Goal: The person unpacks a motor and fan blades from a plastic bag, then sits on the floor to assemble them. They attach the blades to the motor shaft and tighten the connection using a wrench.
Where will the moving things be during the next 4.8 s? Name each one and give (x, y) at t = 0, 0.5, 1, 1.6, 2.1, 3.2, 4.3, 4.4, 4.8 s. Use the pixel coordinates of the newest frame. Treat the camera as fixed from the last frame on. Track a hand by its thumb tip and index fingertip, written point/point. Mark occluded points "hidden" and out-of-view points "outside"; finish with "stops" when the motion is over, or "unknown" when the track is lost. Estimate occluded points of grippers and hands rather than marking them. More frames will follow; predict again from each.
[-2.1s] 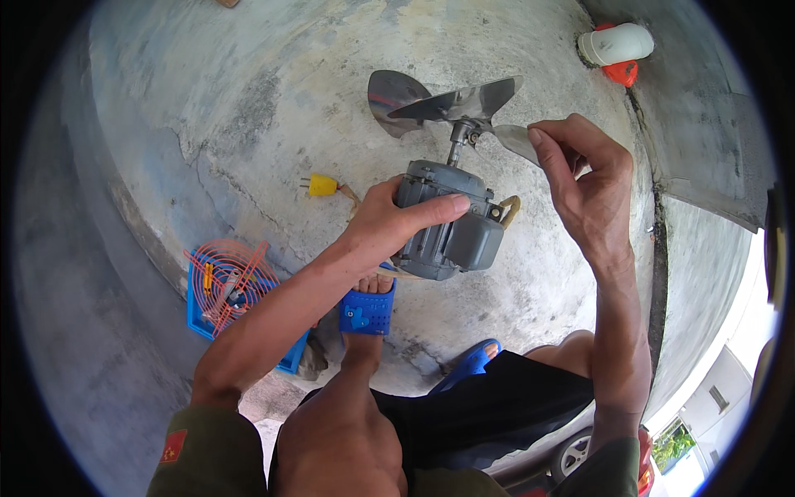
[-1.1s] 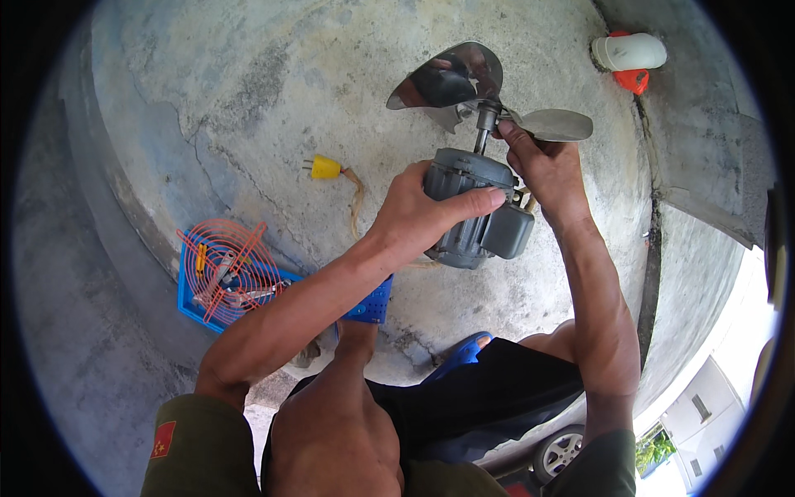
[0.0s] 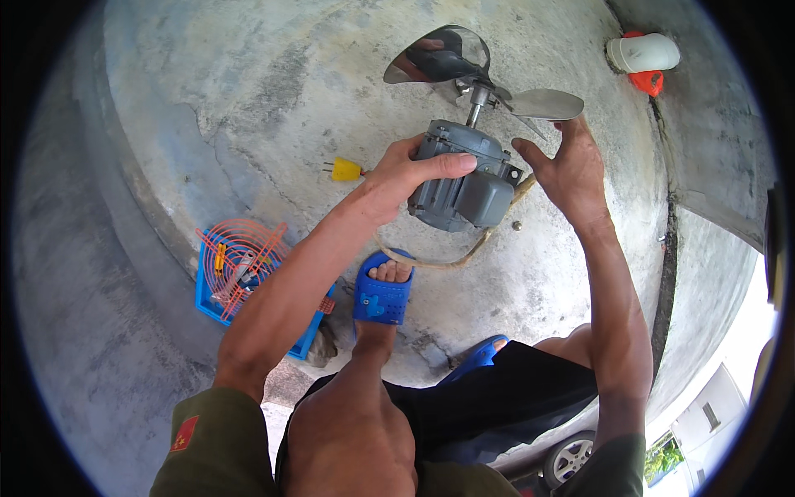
grey electric motor with cord: (460, 178) (462, 185) (472, 208) (457, 210) (467, 201) (450, 150) (424, 145) stops
metal fan blades: (482, 84) (501, 83) (519, 106) (514, 109) (516, 90) (484, 65) (464, 73) (457, 77) (457, 77)
left hand: (468, 161)/(462, 155) (459, 140)/(479, 167) (485, 178)/(483, 188) (466, 176)/(470, 188) (453, 139)/(484, 162) (448, 131)/(453, 129) (262, 176)/(263, 152) (229, 210)/(230, 196) (222, 292)/(202, 280)
right hand: (522, 131)/(542, 113) (555, 132)/(564, 116) (552, 153)/(538, 106) (544, 157)/(539, 109) (557, 143)/(553, 101) (526, 109)/(511, 70) (517, 128)/(494, 95) (521, 133)/(491, 96) (372, 276)/(366, 266)

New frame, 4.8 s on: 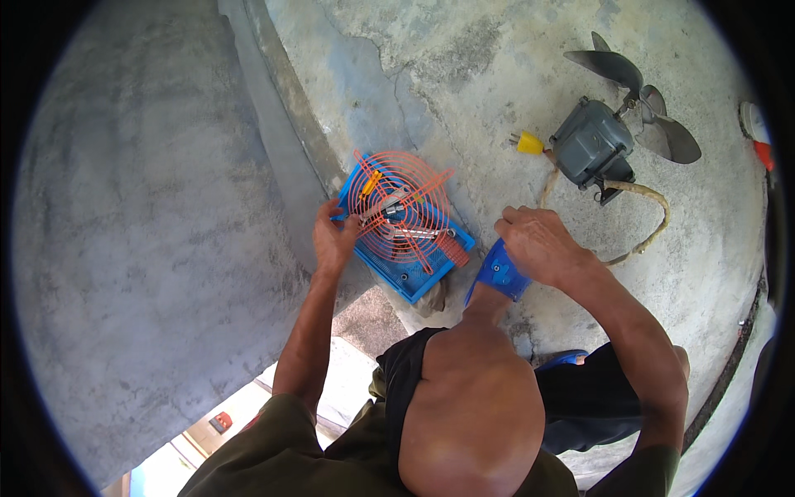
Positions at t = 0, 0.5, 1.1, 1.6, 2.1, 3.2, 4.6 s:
grey electric motor with cord: (591, 143) (591, 143) (591, 143) (591, 143) (591, 143) (594, 147) (619, 182)
metal fan blades: (635, 94) (635, 94) (635, 94) (635, 94) (635, 94) (635, 94) (659, 121)
orange wire fan guard: (397, 206) (413, 213) (422, 222) (424, 223) (418, 228) (443, 212) (443, 212)
T-handle socket wrench: hidden hidden hidden hidden hidden (664, 188) (692, 177)
silver adjustable wrench: (379, 207) (379, 207) (383, 211) (397, 217) (397, 217) hidden hidden
left hand: (357, 216)/(339, 200) (349, 220)/(351, 205) (364, 214)/(357, 209) (371, 206)/(363, 211) (353, 223)/(349, 221) (601, 120)/(604, 106) (654, 131)/(656, 142)
right hand: (514, 246)/(513, 235) (458, 240)/(465, 238) (467, 256)/(466, 249) (463, 256)/(466, 250) (459, 260)/(463, 254) (661, 202)/(669, 194) (696, 187)/(695, 187)

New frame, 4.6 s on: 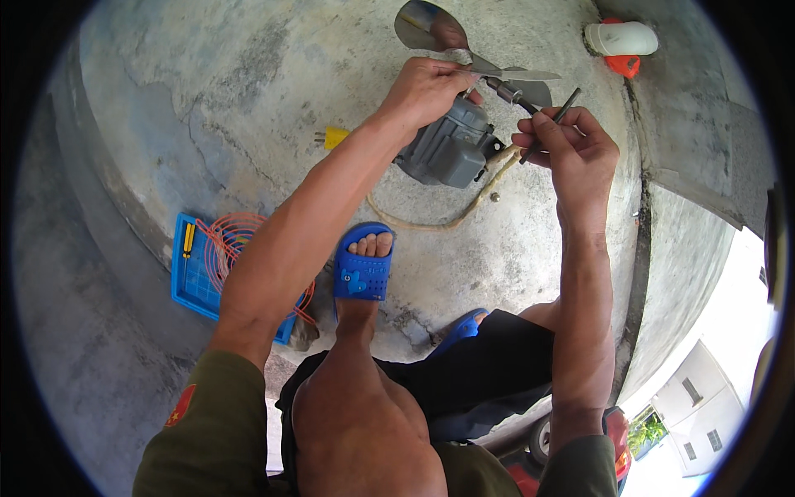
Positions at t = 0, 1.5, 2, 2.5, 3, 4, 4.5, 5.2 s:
T-handle socket wrench: (530, 108) (536, 104) (525, 99) (524, 97) (518, 97) (532, 103) (524, 98) (544, 105)
left hand: (474, 78)/(478, 88) (473, 63)/(473, 79) (474, 64)/(474, 81) (476, 65)/(474, 80) (482, 63)/(482, 78) (468, 61)/(469, 74) (473, 70)/(472, 79) (477, 60)/(476, 74)
right hand: (538, 117)/(537, 117) (544, 113)/(546, 109) (540, 105)/(536, 108) (537, 104)/(534, 107) (533, 116)/(532, 109) (552, 111)/(546, 109) (539, 104)/(534, 109) (557, 113)/(558, 104)

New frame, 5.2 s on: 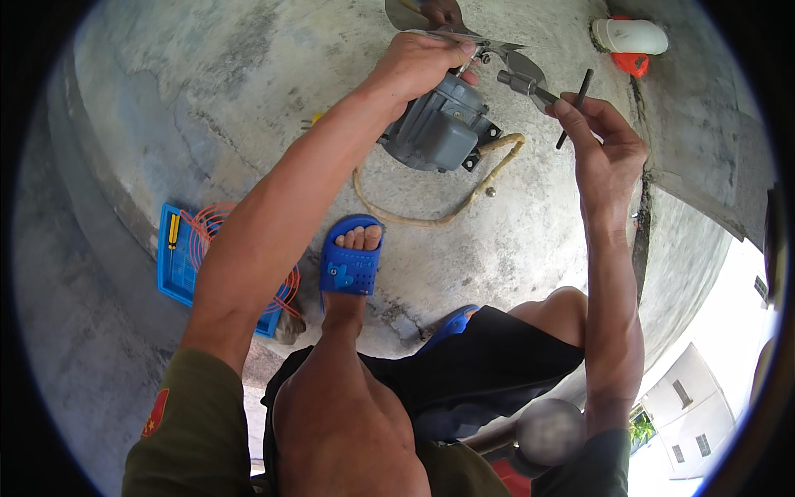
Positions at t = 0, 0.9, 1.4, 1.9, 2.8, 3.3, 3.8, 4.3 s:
metal fan blades: (475, 43) (478, 52) (474, 48) (474, 48) (466, 34) (459, 54) (465, 44) (462, 55)
T-handle socket wrench: (547, 97) (532, 98) (525, 89) (526, 90) (497, 22) (612, 85) (534, 173) (550, 157)
left hand: (476, 47)/(474, 62) (473, 64)/(472, 67) (477, 59)/(476, 67) (478, 57)/(475, 65) (463, 43)/(463, 50) (452, 55)/(454, 60) (459, 48)/(461, 57) (459, 64)/(465, 65)
right hand: (560, 106)/(561, 97) (551, 105)/(539, 109) (542, 116)/(545, 107) (547, 116)/(544, 103) (507, 27)/(498, 32) (631, 96)/(614, 83) (550, 164)/(542, 168) (483, 79)/(482, 82)

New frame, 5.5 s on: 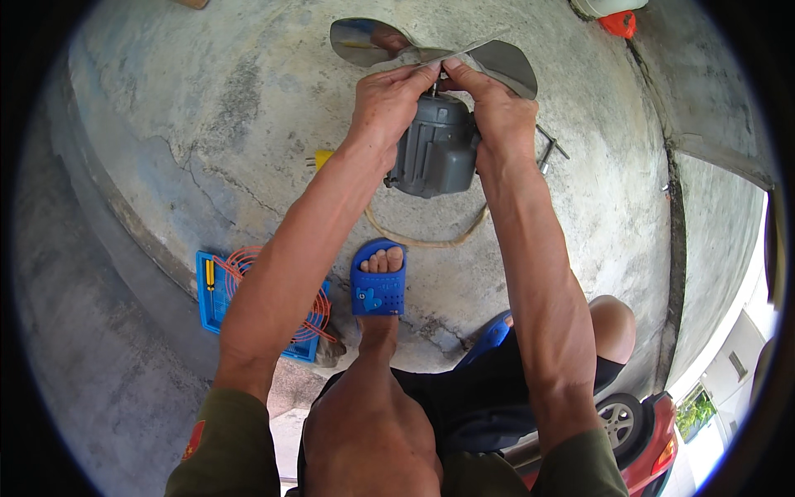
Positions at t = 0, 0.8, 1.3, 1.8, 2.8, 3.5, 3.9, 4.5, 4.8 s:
grey electric motor with cord: (434, 145) (426, 144) (424, 145) (434, 148) (471, 142) stops
metal fan blades: (437, 60) (427, 59) (422, 61) (437, 64) (466, 69) stops
T-handle socket wrench: (549, 149) (528, 175) (595, 155) (525, 101) (547, 92) (559, 99) (540, 95) (534, 109) (551, 97)
left hand: (437, 62)/(440, 62) (424, 61)/(432, 77) (419, 79)/(421, 69) (432, 72)/(436, 71) (468, 72)/(474, 84) stops
right hand: (447, 64)/(448, 68) (536, 168)/(544, 167) (605, 161)/(598, 158) (534, 93)/(519, 102) (548, 106)/(547, 98) (562, 101)/(560, 95) (546, 90)/(539, 101) (544, 127)/(540, 113) (558, 103)/(552, 101)

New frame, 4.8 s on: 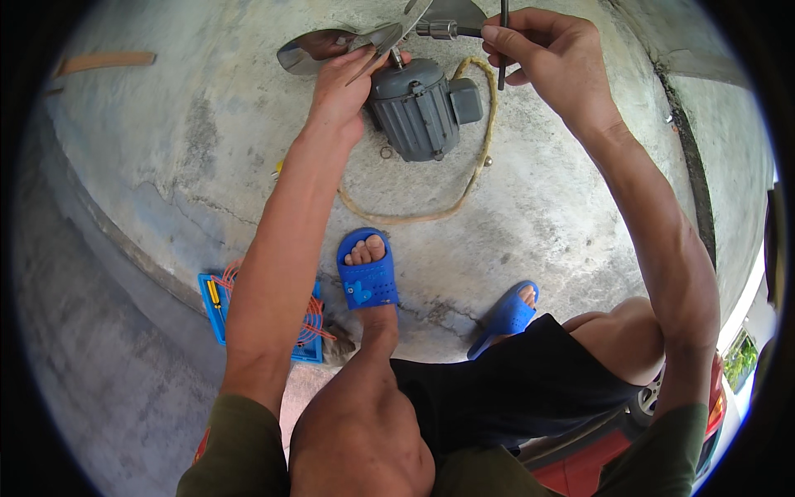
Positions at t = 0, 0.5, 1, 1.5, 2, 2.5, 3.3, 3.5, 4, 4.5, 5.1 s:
T-handle socket wrench: (468, 31) (456, 39) (444, 27) (459, 40) (455, 40) (458, 43) (532, 91) (549, 105) stops
right hand: (488, 37)/(484, 37) (473, 31)/(472, 49) (469, 57)/(472, 47) (476, 36)/(476, 47) (472, 39)/(470, 48) (493, 56)/(481, 45) (495, 101)/(510, 71) (434, 139)/(458, 91) (418, 129)/(454, 101) (407, 52)/(422, 50) (407, 47)/(413, 40)

